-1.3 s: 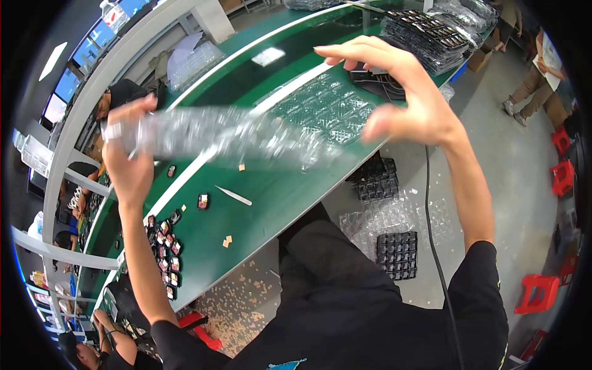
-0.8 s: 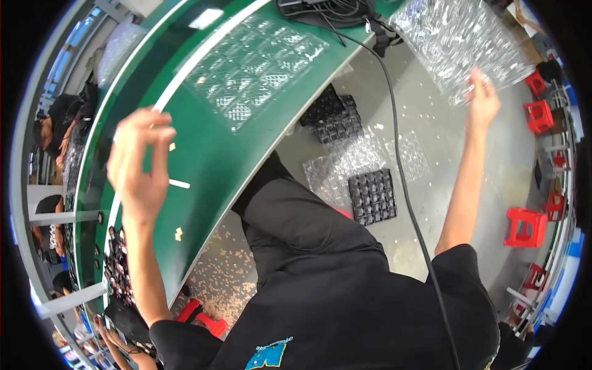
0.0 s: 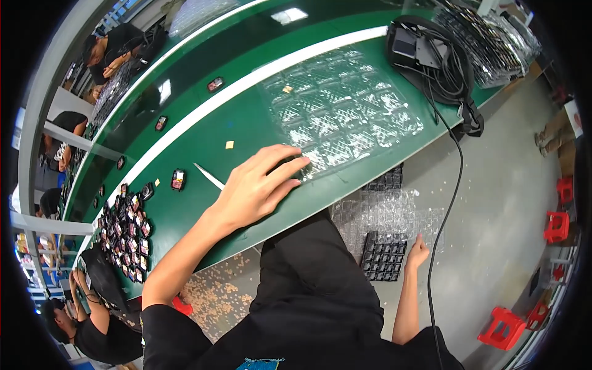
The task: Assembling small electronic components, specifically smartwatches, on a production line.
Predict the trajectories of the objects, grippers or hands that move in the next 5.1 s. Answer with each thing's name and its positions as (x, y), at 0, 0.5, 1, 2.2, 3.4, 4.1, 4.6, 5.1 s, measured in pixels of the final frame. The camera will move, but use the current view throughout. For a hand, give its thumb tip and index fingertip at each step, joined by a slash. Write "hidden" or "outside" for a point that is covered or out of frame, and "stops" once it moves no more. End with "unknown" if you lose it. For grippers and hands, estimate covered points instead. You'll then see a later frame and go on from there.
clear plastic blister tray: (407, 231) (375, 216) stops
metal tweezers: (210, 177) (210, 177) (212, 175) (217, 179) (216, 176) (215, 179) (219, 162) (224, 168)
open smartwatch with red circuit board: (216, 84) (207, 87) (176, 185) (176, 185) (176, 185) (176, 185) (176, 185) (194, 193)
open smartwatch with red circuit board: (120, 163) (120, 163) (120, 163) (132, 152) hidden hidden hidden hidden
open smartwatch with red circuit board: (101, 190) (101, 190) (101, 190) (101, 190) (115, 174) hidden hidden hidden
open smartwatch with red circuit board: (95, 202) (95, 202) (95, 202) (95, 202) hidden (109, 212) hidden hidden
left hand: (293, 184)/(304, 163) (224, 85)/(221, 72) (171, 129)/(173, 120) (141, 152)/(135, 142) (125, 172)/(119, 173) (116, 207)/(115, 204) (149, 188)/(146, 172) (212, 205)/(202, 177)
right hand: (418, 235)/(412, 243) (244, 200)/(245, 179) (222, 180)/(225, 177) (225, 182)/(225, 180) (226, 180)/(227, 179) (223, 182)/(224, 180) (226, 169)/(223, 164) (223, 173)/(228, 169)

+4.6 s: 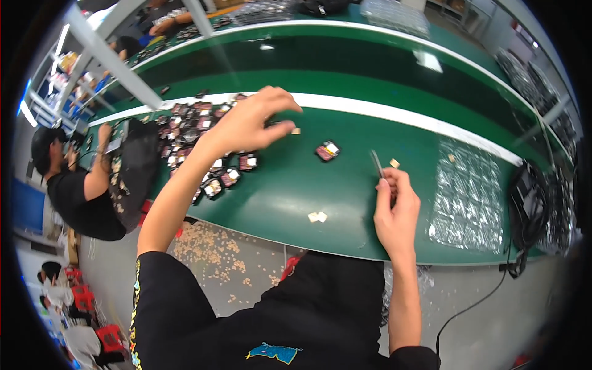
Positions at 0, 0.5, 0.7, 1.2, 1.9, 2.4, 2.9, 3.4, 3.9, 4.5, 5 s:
metal tweezers: (380, 170) (380, 178) (371, 179) (373, 199) (378, 213) (378, 211) (374, 206) (377, 210) (374, 211) (381, 209) (381, 199)
open smartwatch with red circuit board: (327, 151) (338, 175) (331, 182) (340, 201) (349, 199) (350, 197) (350, 196) (347, 199) (346, 199) (346, 199) (359, 197)
left hand: (284, 129)/(293, 111) (340, 196)/(349, 166) (317, 199)/(331, 171) (327, 215)/(338, 187) (335, 219)/(352, 189) (336, 218)/(352, 186) (333, 214)/(350, 184) (327, 219)/(345, 185) (331, 218)/(345, 186) (328, 218)/(345, 188) (346, 209)/(360, 180)
right hand: (382, 181)/(382, 175) (379, 183)/(381, 181) (372, 182)/(374, 178) (368, 196)/(365, 187) (374, 214)/(373, 209) (374, 210)/(373, 202) (376, 210)/(373, 197) (375, 213)/(373, 204) (373, 214)/(370, 205) (377, 211)/(374, 201) (379, 197)/(379, 190)

